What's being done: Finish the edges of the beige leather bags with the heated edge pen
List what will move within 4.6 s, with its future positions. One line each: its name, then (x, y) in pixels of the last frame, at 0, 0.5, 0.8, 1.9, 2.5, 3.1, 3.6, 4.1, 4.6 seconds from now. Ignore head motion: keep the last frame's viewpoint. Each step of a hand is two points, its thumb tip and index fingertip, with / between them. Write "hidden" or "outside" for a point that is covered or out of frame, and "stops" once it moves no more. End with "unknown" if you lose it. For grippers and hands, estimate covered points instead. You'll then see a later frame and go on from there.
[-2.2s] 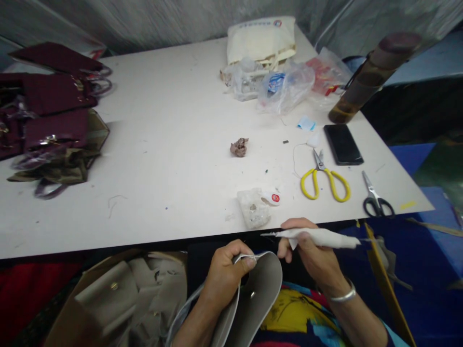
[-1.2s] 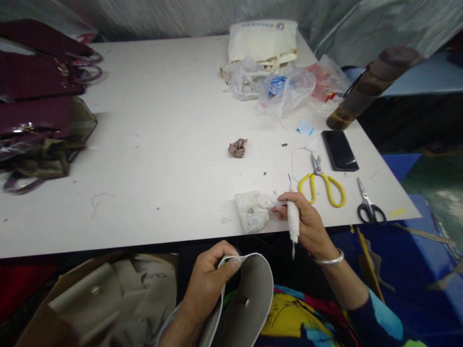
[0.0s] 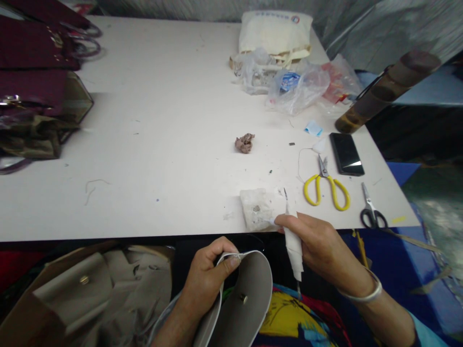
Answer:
beige leather bag: (242, 301) (242, 301) (241, 302) (243, 300) (244, 306) (246, 314) (242, 318) (240, 331) (237, 336)
white wrapped edge pen: (293, 246) (293, 246) (293, 245) (296, 211) (302, 211) (324, 241) (317, 239) (300, 248) (289, 245)
right hand: (274, 230)/(255, 224) (272, 229)/(254, 225) (271, 229)/(254, 223) (260, 202)/(259, 198) (263, 198)/(258, 186) (265, 227)/(262, 224) (261, 227)/(258, 223) (244, 251)/(240, 252) (233, 249)/(231, 253)

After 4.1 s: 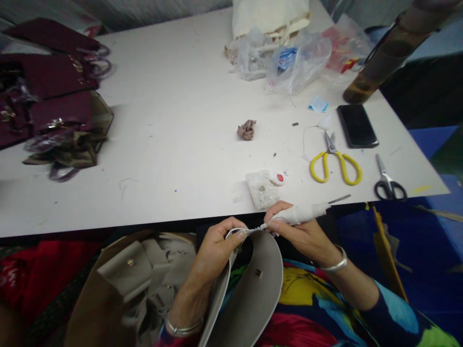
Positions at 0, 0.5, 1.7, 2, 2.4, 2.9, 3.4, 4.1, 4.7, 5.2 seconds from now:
beige leather bag: (249, 287) (246, 290) (250, 328) outside (214, 297) (211, 282) (206, 279) outside outside outside
white wrapped edge pen: (299, 214) (288, 212) (341, 300) (389, 338) outside (263, 303) (254, 312) (286, 341) (277, 319) (317, 325)
left hand: (225, 231)/(224, 233) (225, 232)/(224, 236) (214, 244)/(207, 240) (28, 298)/(15, 287) (98, 299)/(85, 292) (111, 292)/(104, 283) (121, 281)/(116, 274) unknown
right hand: (246, 221)/(244, 224) (236, 220)/(236, 224) (267, 263)/(262, 256) (296, 280)/(290, 272) (263, 325)/(257, 312) (226, 285)/(216, 286) (222, 291)/(207, 301) (216, 323)/(223, 315) (221, 292)/(220, 293) (242, 299)/(239, 267)

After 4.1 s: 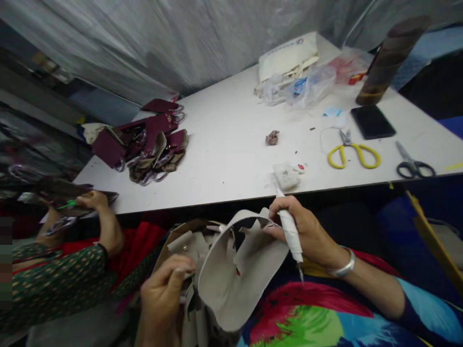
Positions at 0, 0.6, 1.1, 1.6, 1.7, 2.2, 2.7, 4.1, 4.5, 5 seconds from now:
beige leather bag: (239, 270) (248, 270) (241, 261) (270, 252) (276, 254) (273, 247) (272, 248) (272, 249) stops
white wrapped edge pen: (290, 231) (287, 229) (312, 225) (341, 181) (337, 176) (326, 169) (332, 173) (332, 173) (326, 168) (326, 172)
right hand: (247, 227)/(251, 216) (250, 218)/(249, 212) (262, 213)/(260, 199) (287, 176)/(289, 178) (287, 173)/(288, 176) (283, 170)/(283, 174) (285, 174)/(285, 179) (287, 171)/(286, 179) (285, 166)/(284, 174) (284, 170)/(283, 175)

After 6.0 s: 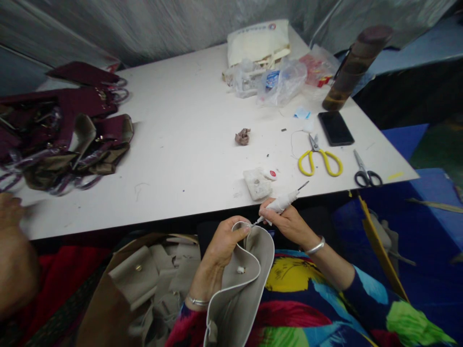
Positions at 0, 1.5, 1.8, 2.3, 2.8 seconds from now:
beige leather bag: (242, 284) (244, 293) (247, 295) (248, 298) (230, 293)
white wrapped edge pen: (281, 203) (301, 238) (291, 238) (278, 243) (274, 243)
left hand: (233, 227)/(227, 226) (232, 228)/(228, 228) (233, 230)/(232, 228) (233, 237)/(230, 223) (162, 283)/(168, 279)
right hand: (239, 210)/(240, 215) (253, 224)/(247, 217) (245, 225)/(244, 222) (234, 234)/(236, 229) (234, 232)/(234, 230)

